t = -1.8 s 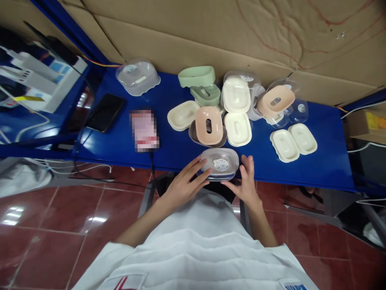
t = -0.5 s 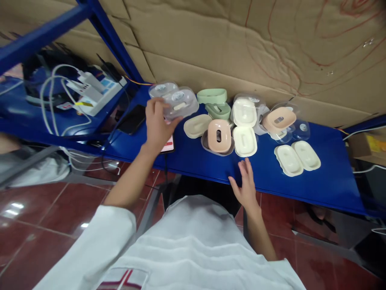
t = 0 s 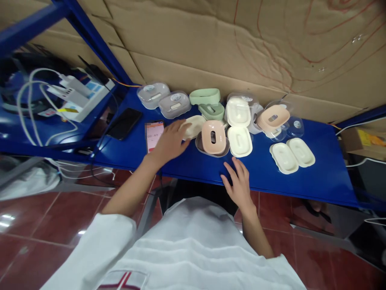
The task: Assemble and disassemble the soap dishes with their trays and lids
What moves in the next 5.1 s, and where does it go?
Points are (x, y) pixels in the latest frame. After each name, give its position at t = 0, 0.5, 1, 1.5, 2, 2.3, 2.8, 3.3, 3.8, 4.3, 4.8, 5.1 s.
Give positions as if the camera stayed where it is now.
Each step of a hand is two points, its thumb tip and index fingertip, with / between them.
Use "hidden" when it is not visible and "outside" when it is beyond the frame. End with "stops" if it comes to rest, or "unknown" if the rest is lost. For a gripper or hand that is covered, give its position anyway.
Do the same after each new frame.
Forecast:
cream soap tray: (193, 126) (183, 137) (207, 174) hidden hidden hidden hidden hidden hidden hidden hidden hidden
peach soap dish: (213, 137) (216, 134) (218, 141) (211, 165) (207, 164) (211, 162) (211, 156) (212, 162) (209, 165) (213, 165) stops
clear lid with sticker: hidden hidden (238, 135) (238, 135) (239, 136) (241, 139) (236, 143) (228, 152) (209, 164) (212, 164) stops
left hand: (188, 138)/(192, 125) (178, 150)/(182, 144) (191, 188)/(203, 185) (198, 180)/(208, 175) (202, 177)/(203, 173) (206, 173)/(208, 169) (207, 167)/(207, 163) (205, 174)/(203, 160) (205, 178)/(205, 155) (207, 180)/(208, 157) (206, 180)/(208, 160) (206, 179)/(209, 160)
right hand: (224, 176)/(223, 162) (213, 151)/(213, 144) (226, 159)/(220, 150) (218, 181)/(210, 174) (236, 144)/(240, 132) (240, 149)/(245, 137) (233, 154)/(237, 138) (231, 165)/(226, 148) (213, 180)/(204, 168) (217, 180)/(212, 168) (216, 182)/(210, 172) (215, 185)/(208, 175)

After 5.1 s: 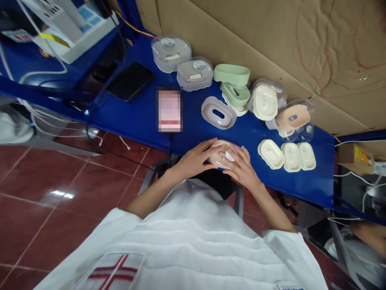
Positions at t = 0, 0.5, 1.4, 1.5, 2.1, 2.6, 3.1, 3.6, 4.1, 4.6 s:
peach soap dish: (224, 155) (209, 145) (212, 109) stops
clear lid with sticker: (226, 154) (210, 144) (213, 107) stops
grey soap dish: (218, 113) (223, 119) (228, 147) (231, 143) (237, 150) (225, 146) (226, 144) (226, 144) (177, 45) (175, 43)
cream soap tray: (271, 154) (271, 154) (268, 154) (257, 153) (233, 151) hidden hidden hidden hidden hidden
clear lid with sticker: (269, 87) (269, 87) (269, 87) (269, 87) (269, 87) (268, 92) (228, 142) (227, 142) (179, 37) (176, 35)
left hand: (217, 165)/(224, 147) (203, 160)/(200, 138) (222, 158)/(229, 150) (225, 156)/(232, 148) (229, 160)/(236, 156) (217, 156)/(224, 151) (219, 157)/(224, 135) (217, 155)/(221, 140) (182, 52)/(158, 35) (211, 111)/(210, 96)
right hand: (223, 172)/(218, 162) (229, 142)/(225, 132) (267, 164)/(268, 156) (257, 167)/(258, 157) (247, 165)/(247, 152) (269, 92)/(275, 85) (231, 158)/(236, 144) (229, 161)/(238, 146) (228, 158)/(233, 141) (244, 144)/(246, 131)

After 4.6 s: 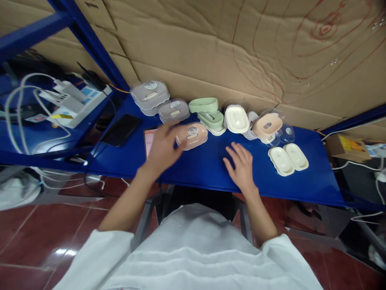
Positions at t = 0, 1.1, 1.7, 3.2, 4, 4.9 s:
cream soap tray: (237, 118) (218, 162) (215, 172) hidden hidden hidden
peach soap dish: (267, 125) (267, 125) (268, 133) (213, 165) (212, 166) (210, 163)
left hand: (187, 138)/(184, 127) (213, 174)/(220, 167) (210, 183)/(215, 176) (206, 178)/(211, 168) stops
right hand: (225, 159)/(224, 147) (235, 173)/(229, 170) (265, 140)/(266, 132) (221, 178)/(213, 171) (222, 122)/(217, 118) (224, 130)/(231, 125)

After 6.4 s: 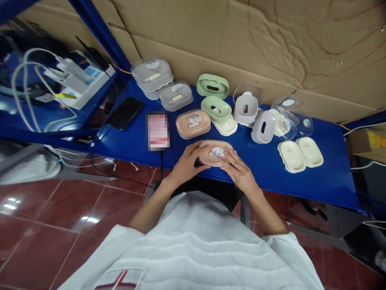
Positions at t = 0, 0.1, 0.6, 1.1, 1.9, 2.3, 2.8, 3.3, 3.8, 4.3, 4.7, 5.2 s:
peach soap dish: (215, 153) (215, 154) (215, 155) (171, 97) (171, 87) stops
clear lid with sticker: (217, 151) (216, 153) (217, 154) (172, 91) (171, 80) stops
cream soap tray: (226, 126) (226, 126) (226, 126) (226, 126) (226, 126) (224, 139) (212, 160) hidden hidden hidden hidden hidden
green soap dish: (216, 108) (216, 108) (216, 108) (216, 108) (216, 108) (216, 108) (220, 119) (212, 152) (214, 154) (212, 153) (212, 153) (213, 156)
clear lid with sticker: (248, 94) (248, 94) (248, 94) (248, 94) (248, 94) (248, 94) (248, 94) (248, 94) (248, 94) (259, 94) (221, 147) (214, 154)
left hand: (209, 167)/(209, 146) (209, 167)/(209, 147) (209, 168)/(211, 148) (177, 115)/(156, 92) (180, 122)/(175, 108) (209, 157)/(216, 145) (206, 170)/(208, 168) (206, 165)/(211, 157) (208, 167)/(214, 162) (207, 165)/(212, 160) (206, 164)/(204, 142) (206, 168)/(207, 144)
right hand: (224, 169)/(218, 160) (225, 170)/(220, 159) (224, 171)/(223, 156) (232, 164)/(232, 149) (228, 157)/(224, 146) (228, 149)/(226, 147) (221, 132)/(220, 126) (223, 168)/(215, 159) (251, 133)/(245, 122) (265, 92)/(265, 90) (228, 161)/(219, 151) (217, 171)/(206, 162)

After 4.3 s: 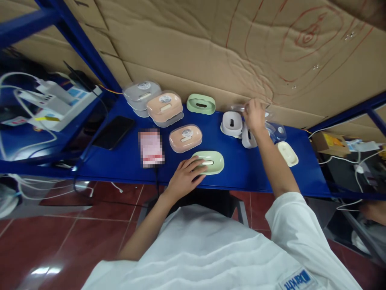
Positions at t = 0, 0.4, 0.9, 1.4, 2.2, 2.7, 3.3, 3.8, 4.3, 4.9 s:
green soap dish: (207, 163) (208, 162) (208, 166) (193, 145) (195, 141) stops
clear lid with sticker: (242, 109) (216, 157) (209, 163) (193, 142) (195, 138) stops
green soap dish: (201, 104) (201, 104) (201, 104) (201, 104) (219, 165) (211, 170) (216, 169) (228, 167) (215, 169) (218, 168)
cream soap tray: (275, 159) (275, 159) (275, 159) (275, 159) (275, 159) (275, 159) (275, 169) (229, 170) hidden hidden
grey soap dish: (232, 122) (232, 122) (232, 122) (232, 122) (232, 122) (231, 121) (231, 136) stops
left hand: (204, 175)/(208, 170) (203, 174)/(200, 153) (204, 177)/(203, 155) (197, 155)/(183, 140) (206, 174)/(212, 162) (204, 182)/(205, 175) (209, 179)/(212, 173) (223, 180)/(224, 173) (206, 180)/(209, 172) (210, 178)/(213, 173)
right hand: (247, 107)/(246, 106) (223, 169)/(215, 161) (214, 179)/(203, 172) (218, 120)/(214, 105) (220, 178)/(216, 169) (226, 135)/(225, 127) (266, 173)/(265, 165) (232, 183)/(233, 168) (239, 171)/(233, 162) (273, 147)/(272, 141)

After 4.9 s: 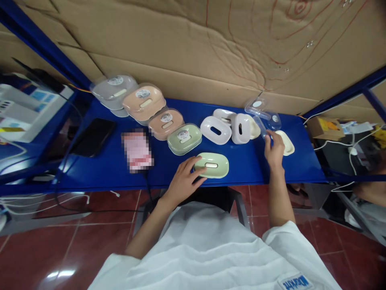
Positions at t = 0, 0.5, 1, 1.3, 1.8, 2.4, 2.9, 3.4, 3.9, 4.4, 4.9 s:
green soap dish: (212, 165) (216, 167) (213, 165) (216, 165) (221, 113) (189, 106) stops
clear lid with sticker: (261, 128) (259, 154) (214, 163) (217, 163) (224, 106) (189, 102) stops
grey soap dish: (216, 130) (216, 130) (216, 130) (216, 130) (216, 130) (209, 127) (219, 164) (210, 160) (207, 161) (211, 158) (215, 157)
grey soap dish: (225, 116) (225, 116) (225, 116) (225, 116) (225, 116) (225, 116) (225, 116) (234, 126) (271, 146) stops
cream soap tray: hidden hidden hidden hidden hidden hidden hidden (218, 126) (218, 126) (220, 150) (219, 165)
left hand: (204, 177)/(207, 171) (208, 178)/(211, 166) (208, 178)/(207, 157) (208, 178)/(210, 159) (197, 171)/(196, 158) (199, 170)/(202, 160) (209, 178)/(213, 168) (207, 177)/(210, 170) (200, 176)/(205, 169) (204, 176)/(209, 169) (210, 171)/(214, 165)
right hand: (267, 138)/(266, 132) (259, 167)/(265, 155) (222, 180)/(219, 168) (224, 179)/(222, 168) (224, 130)/(231, 107) (210, 127)/(209, 115) (228, 145)/(218, 137) (239, 139)/(235, 132) (254, 149)/(255, 137) (227, 170)/(220, 163) (223, 173)/(220, 167)

